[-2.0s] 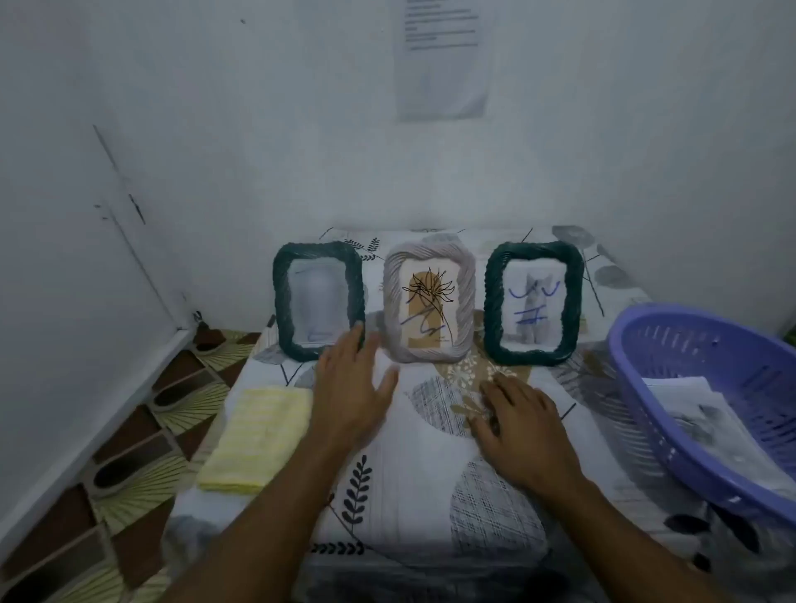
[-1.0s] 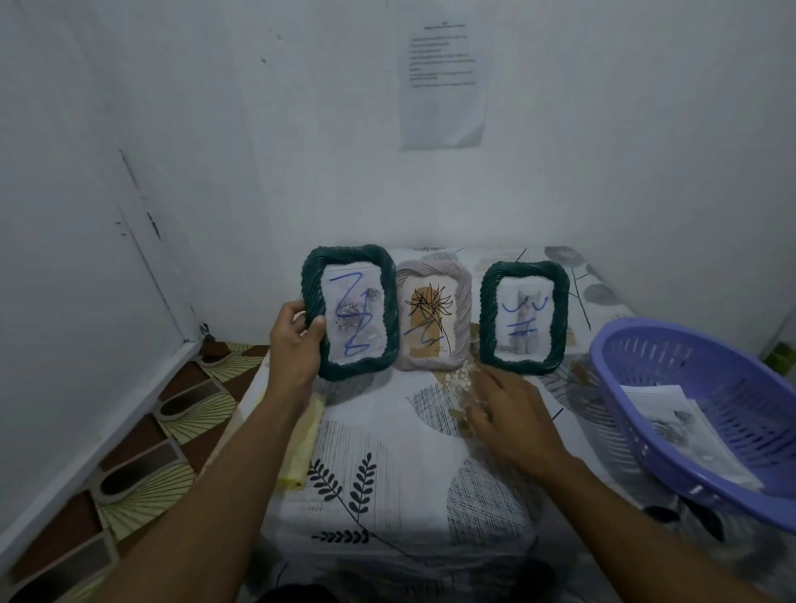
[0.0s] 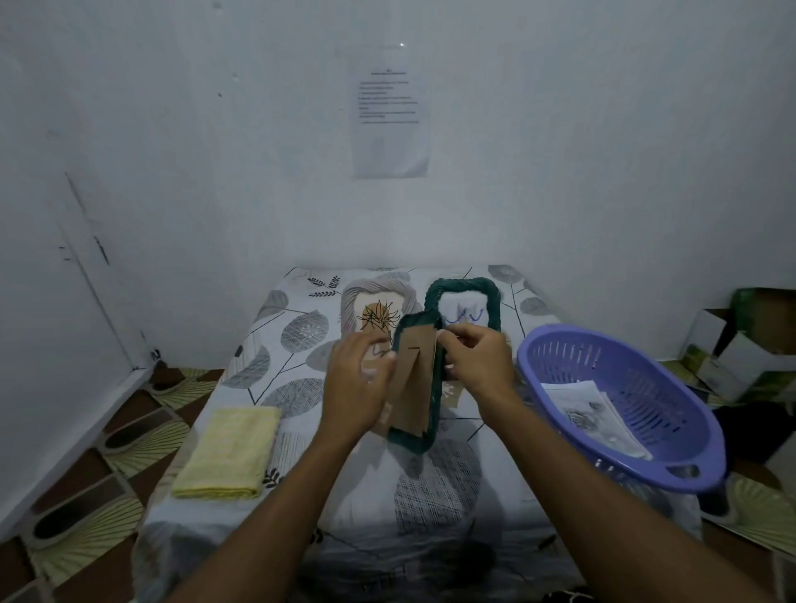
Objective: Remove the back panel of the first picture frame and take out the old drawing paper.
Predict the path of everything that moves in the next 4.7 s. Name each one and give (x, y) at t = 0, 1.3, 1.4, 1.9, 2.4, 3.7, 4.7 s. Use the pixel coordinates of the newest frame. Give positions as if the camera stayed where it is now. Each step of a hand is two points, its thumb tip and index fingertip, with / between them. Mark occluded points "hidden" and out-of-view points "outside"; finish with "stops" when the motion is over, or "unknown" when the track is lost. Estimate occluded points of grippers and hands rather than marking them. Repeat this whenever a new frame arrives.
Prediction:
green woven picture frame: (417, 380) (427, 431) (430, 427) (414, 376) (424, 376) (457, 421) (460, 438)
brown cardboard back panel: (412, 380) (426, 429) (429, 425) (414, 376) (423, 376) (456, 419) (463, 429)
left hand: (393, 349)/(390, 334) (377, 370)/(392, 371) (380, 371)/(394, 368) (369, 366)/(372, 359) (398, 413)/(379, 355) (414, 408)/(413, 432) (450, 417)/(444, 422)
right hand: (440, 331)/(437, 332) (461, 371)/(455, 366) (467, 370)/(460, 366) (454, 394)/(459, 364) (455, 413)/(468, 362) (500, 413)/(497, 396) (483, 415)/(473, 406)

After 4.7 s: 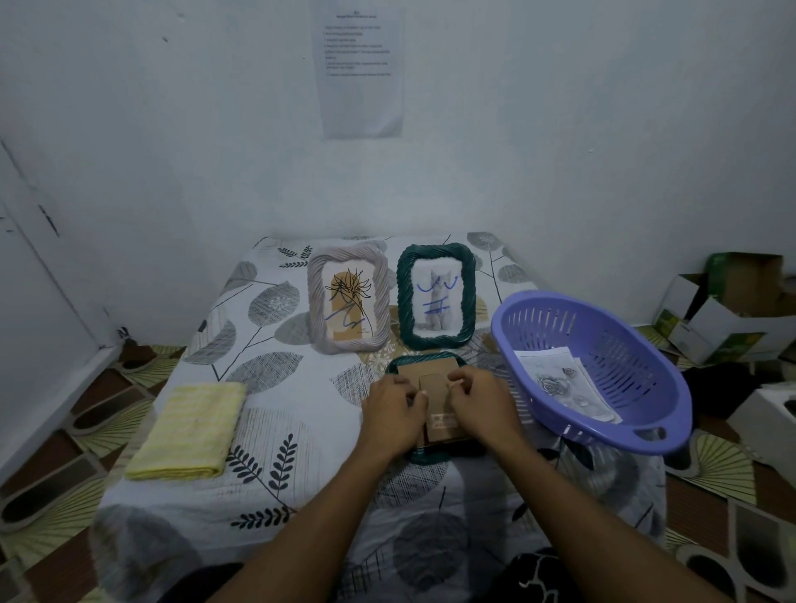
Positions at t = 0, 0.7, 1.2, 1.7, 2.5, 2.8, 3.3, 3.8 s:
brown cardboard back panel: (434, 399) (432, 393) (432, 398) (432, 397) (342, 399) (320, 406) (322, 408) (310, 409)
left hand: (421, 388)/(416, 393) (417, 379)/(421, 378) (411, 386)/(406, 371) (403, 385)/(395, 362) (308, 386)/(310, 368) (284, 395)/(289, 376) (335, 404)/(330, 384) (382, 394)/(377, 389)
right hand: (454, 385)/(445, 376) (453, 377)/(444, 367) (452, 385)/(446, 371) (452, 383)/(446, 372) (449, 399)/(446, 388) (447, 406)/(443, 395) (452, 404)/(445, 392) (457, 398)/(450, 391)

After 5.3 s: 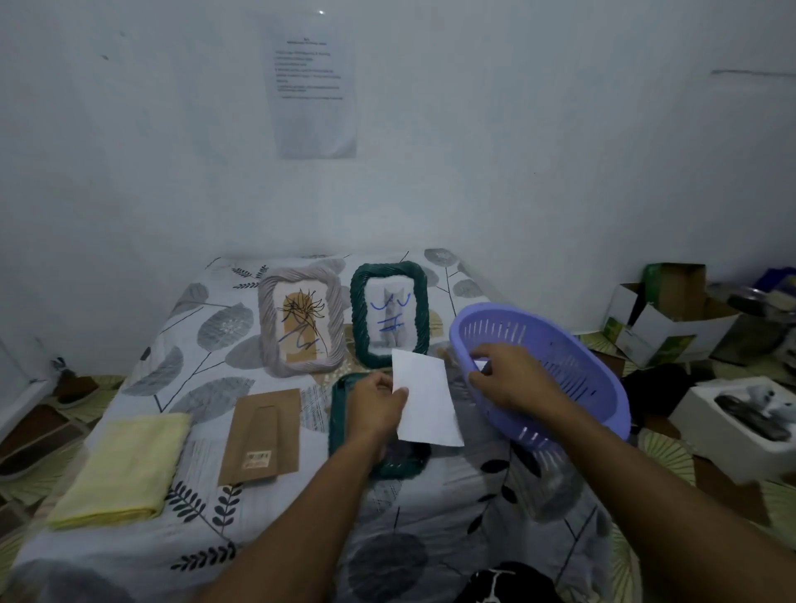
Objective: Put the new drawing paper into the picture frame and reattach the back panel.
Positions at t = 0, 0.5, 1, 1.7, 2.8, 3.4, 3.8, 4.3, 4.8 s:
old drawing paper with grey sketch: (427, 398) (472, 408) (460, 414) stops
new drawing paper with rose sketch: (509, 395) (509, 395) (509, 395) (506, 394) (383, 379) (359, 415) (340, 417) (329, 428) (329, 428)
left hand: (404, 389)/(403, 391) (453, 400)/(453, 405) (461, 355)/(452, 338) (462, 360)/(446, 338) (366, 367)/(350, 341) (354, 410)/(347, 396) (338, 414)/(337, 402) (310, 394)/(303, 384) (275, 410)/(250, 426)
right hand: (470, 368)/(469, 350) (462, 374)/(461, 355) (488, 362)/(494, 354) (480, 379)/(502, 383) (399, 361)/(403, 346) (387, 412)/(392, 396) (379, 417)/(385, 399) stops

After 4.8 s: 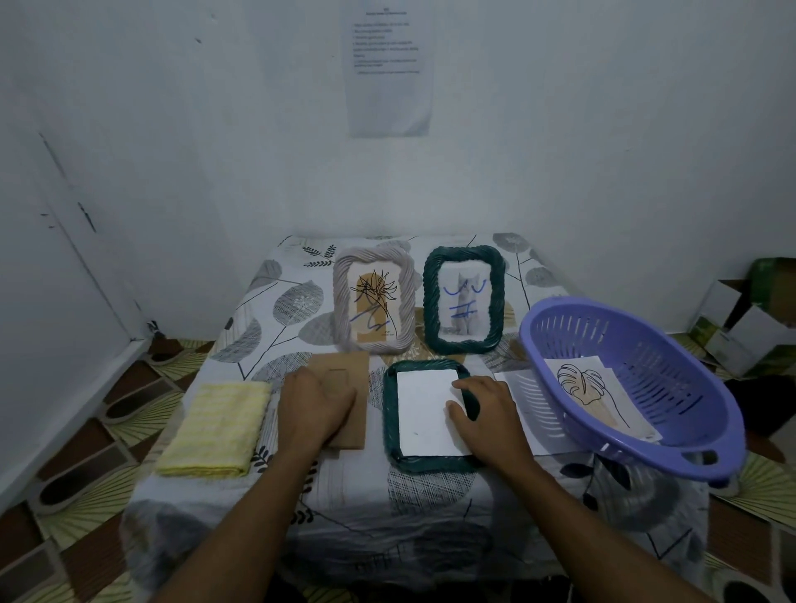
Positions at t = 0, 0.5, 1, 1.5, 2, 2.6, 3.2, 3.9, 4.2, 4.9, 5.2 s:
brown cardboard back panel: (331, 400) (436, 386) (436, 406) (433, 410) stops
left hand: (350, 389)/(326, 402) (428, 361)/(412, 357) (414, 392)/(406, 372) (412, 393)/(406, 385) (412, 397)/(404, 392) (413, 403)/(403, 396) (413, 403)/(407, 394) (403, 407)/(397, 400) (405, 458)/(390, 453) (404, 457)/(411, 436) (406, 458)/(412, 437)
right hand: (451, 400)/(453, 384) (465, 366)/(459, 351) (460, 384)/(458, 369) (456, 396)/(466, 400) (456, 396)/(458, 396) (452, 387)/(463, 364) (453, 390)/(459, 364) (462, 405)/(464, 388) (470, 457)/(482, 451) (466, 460)/(472, 451) (469, 460)/(469, 445)

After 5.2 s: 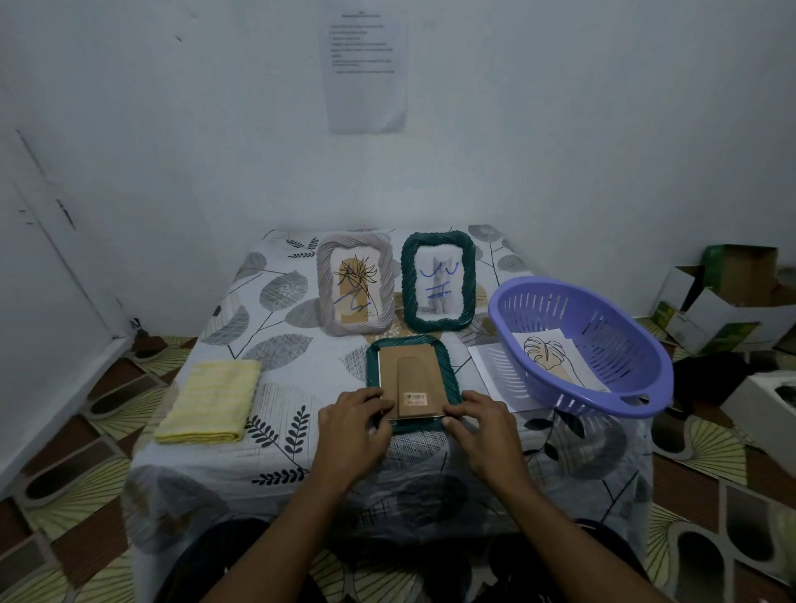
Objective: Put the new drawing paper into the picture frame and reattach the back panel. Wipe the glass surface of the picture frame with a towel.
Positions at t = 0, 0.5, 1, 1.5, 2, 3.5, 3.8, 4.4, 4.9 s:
green woven picture frame: (412, 383) (412, 383) (412, 383) (412, 383) (412, 383) (395, 363) (396, 370) (381, 374) (398, 369)
new drawing paper with rose sketch: hidden hidden hidden hidden hidden (395, 360) (397, 367) (379, 370) (396, 366)
yellow towel: (210, 400) (210, 400) (210, 400) (210, 400) (210, 400) (210, 400) (210, 400) (227, 398) (255, 371)
left hand: (387, 418)/(392, 402) (388, 418)/(383, 415) (390, 419)/(383, 419) (387, 415)/(384, 398) (390, 419)/(383, 419) (363, 349)/(376, 341) (305, 348)/(299, 342) (233, 362)/(229, 330) (291, 366)/(285, 352)
right hand: (443, 419)/(443, 406) (449, 406)/(441, 392) (441, 404)/(442, 395) (437, 408)/(434, 387) (435, 409)/(434, 389) (435, 337)/(430, 327) (432, 334)/(426, 325) (410, 330)/(403, 325) (431, 330)/(424, 325)

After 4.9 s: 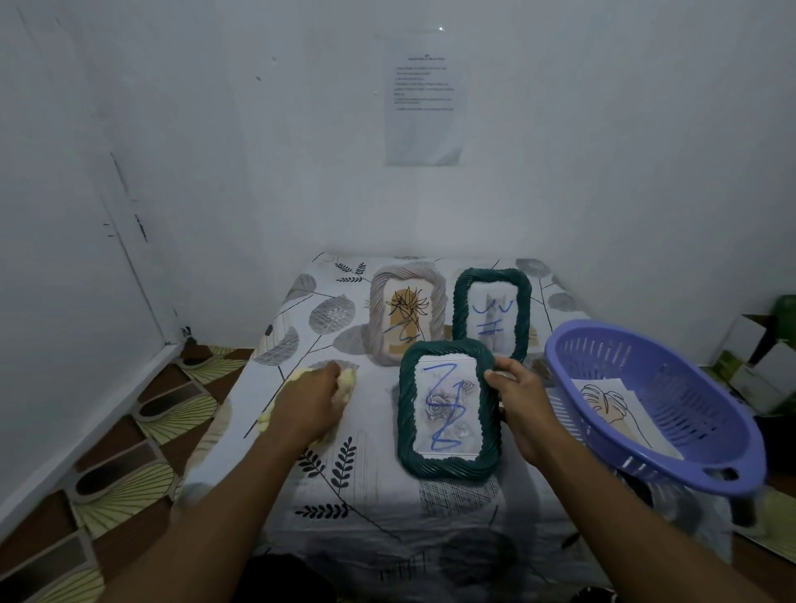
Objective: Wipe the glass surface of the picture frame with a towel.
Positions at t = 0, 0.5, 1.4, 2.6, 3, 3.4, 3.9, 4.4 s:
green woven picture frame: (449, 409) (449, 407) (451, 399) (450, 378) (452, 369) (453, 365) (460, 363) (446, 374)
new drawing paper with rose sketch: (448, 405) (446, 404) (456, 395) (451, 369) (450, 365) (452, 361) (461, 358) (457, 371)
yellow towel: (308, 398) (314, 396) (393, 383) (396, 381) (406, 399) (386, 394) (394, 396) (387, 371)
left hand: (341, 395)/(336, 380) (319, 350)/(317, 363) (434, 400)/(439, 361) (444, 420)/(460, 381) (433, 437)/(453, 402) (430, 424)/(447, 396) (450, 421)/(458, 379) (449, 373)/(451, 344)
right hand: (486, 372)/(479, 366) (481, 367)/(476, 360) (483, 353)/(474, 347) (491, 343)/(478, 335) (493, 333)/(480, 325) (496, 332)/(482, 322) (504, 331)/(490, 322) (488, 341)/(474, 330)

